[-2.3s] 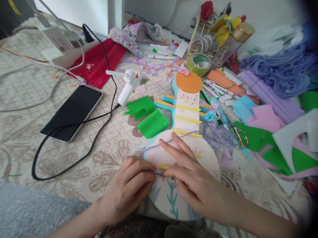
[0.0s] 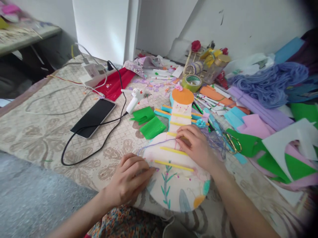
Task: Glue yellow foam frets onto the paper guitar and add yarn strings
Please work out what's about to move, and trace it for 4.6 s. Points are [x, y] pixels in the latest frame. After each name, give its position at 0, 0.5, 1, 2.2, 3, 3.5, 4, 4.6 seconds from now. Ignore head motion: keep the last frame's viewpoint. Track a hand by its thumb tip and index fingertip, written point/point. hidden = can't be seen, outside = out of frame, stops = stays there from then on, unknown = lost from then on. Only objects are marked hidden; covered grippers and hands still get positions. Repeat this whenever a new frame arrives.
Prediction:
purple yarn strand: [172, 139] [172, 138] [173, 138] [174, 139] [181, 160] [181, 141] [169, 162] [173, 151]
left hand: [147, 175]/[155, 172] [145, 173]/[153, 171] [149, 176]/[155, 173] [140, 156]/[141, 147] [145, 183]/[152, 181] [146, 181]/[151, 177] [150, 178]/[154, 180] [148, 173]/[152, 175]
right hand: [179, 139]/[177, 140] [179, 141]/[176, 140] [179, 140]/[177, 141] [182, 141]/[181, 143] [189, 161]/[187, 160] [193, 139]/[187, 138] [173, 159]/[170, 162] [178, 146]/[176, 151]

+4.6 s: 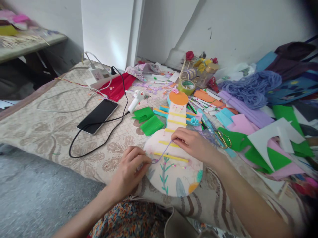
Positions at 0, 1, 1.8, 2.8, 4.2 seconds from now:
purple yarn strand: [170, 143] [170, 138] [164, 132] [164, 131] [177, 142]
right hand: [175, 139]/[173, 143] [174, 136]/[172, 137] [168, 125]/[167, 129] [168, 125]/[167, 128] [182, 138]/[181, 141]

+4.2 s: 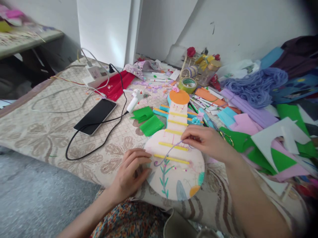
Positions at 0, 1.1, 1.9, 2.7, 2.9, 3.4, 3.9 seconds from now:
purple yarn strand: [177, 143] [161, 131] stops
left hand: [148, 167]/[152, 163] [143, 156]/[146, 151] [149, 161]/[153, 160] stops
right hand: [183, 140]/[182, 143] [171, 156]/[165, 150] [169, 182]/[160, 164] [168, 177]/[159, 163] [168, 176]/[159, 163] [169, 177]/[160, 163] [167, 179]/[160, 165]

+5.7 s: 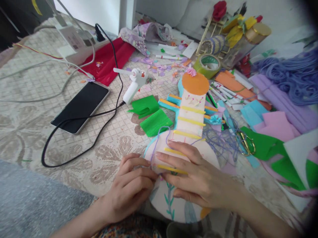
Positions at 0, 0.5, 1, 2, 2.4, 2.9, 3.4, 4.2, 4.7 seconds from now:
purple yarn strand: [168, 134] [167, 134] [157, 140] [156, 142] [156, 142] [167, 134] [176, 150] [186, 168] [184, 160]
left hand: [151, 180]/[153, 191] [151, 180]/[153, 191] [152, 179]/[155, 189] [151, 179]/[155, 189] [151, 179]/[155, 189] [149, 180]/[153, 189] [149, 165]/[157, 162] [182, 133]/[177, 148] [145, 113]/[147, 123]
right hand: [173, 193]/[166, 181] [180, 178]/[168, 171] [169, 165]/[163, 165] [169, 165]/[161, 164] [169, 165]/[160, 164] [179, 160]/[174, 154] [212, 142]/[207, 148] [240, 154]/[215, 145] [262, 143]/[260, 135]

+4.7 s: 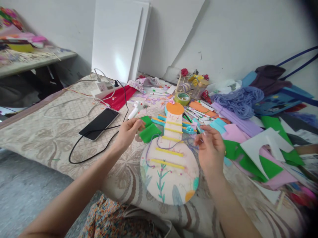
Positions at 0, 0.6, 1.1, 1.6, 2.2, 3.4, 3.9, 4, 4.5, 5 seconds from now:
purple yarn strand: [166, 149] [166, 149] [172, 142] [175, 145] [173, 130] [165, 137] [163, 137] [163, 137] [163, 144] [162, 141]
left hand: [143, 122]/[144, 129] [151, 136]/[149, 139] [167, 150]/[170, 145] [148, 176]/[153, 176] [154, 178]/[160, 175] [151, 174]/[155, 173] [150, 175]/[153, 176] stops
right hand: [203, 133]/[202, 130] [176, 145]/[174, 144] [178, 141]/[176, 142] [179, 139]/[180, 142] [176, 117]/[178, 118] [163, 161]/[165, 164] [162, 153]/[165, 157] [162, 152]/[165, 155] [165, 143]/[165, 145] [164, 137]/[166, 139]

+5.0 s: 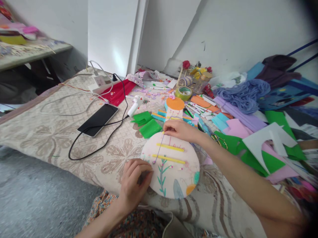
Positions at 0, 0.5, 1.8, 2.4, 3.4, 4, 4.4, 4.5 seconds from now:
purple yarn strand: [163, 136] [163, 135] [167, 144] [159, 152] [163, 154] [161, 146] stops
left hand: [150, 170]/[153, 171] [150, 170]/[153, 172] [149, 175]/[153, 175] [149, 174]/[154, 175] [150, 175]/[154, 174] [146, 174]/[151, 174] [141, 165]/[141, 170] [133, 150]/[135, 152]
right hand: [164, 133]/[166, 135] [164, 132]/[167, 133] [173, 143]/[173, 146] [163, 153]/[159, 152] [166, 152]/[165, 154] [164, 144]/[164, 148] [164, 146]/[164, 149] [164, 149]/[162, 151]

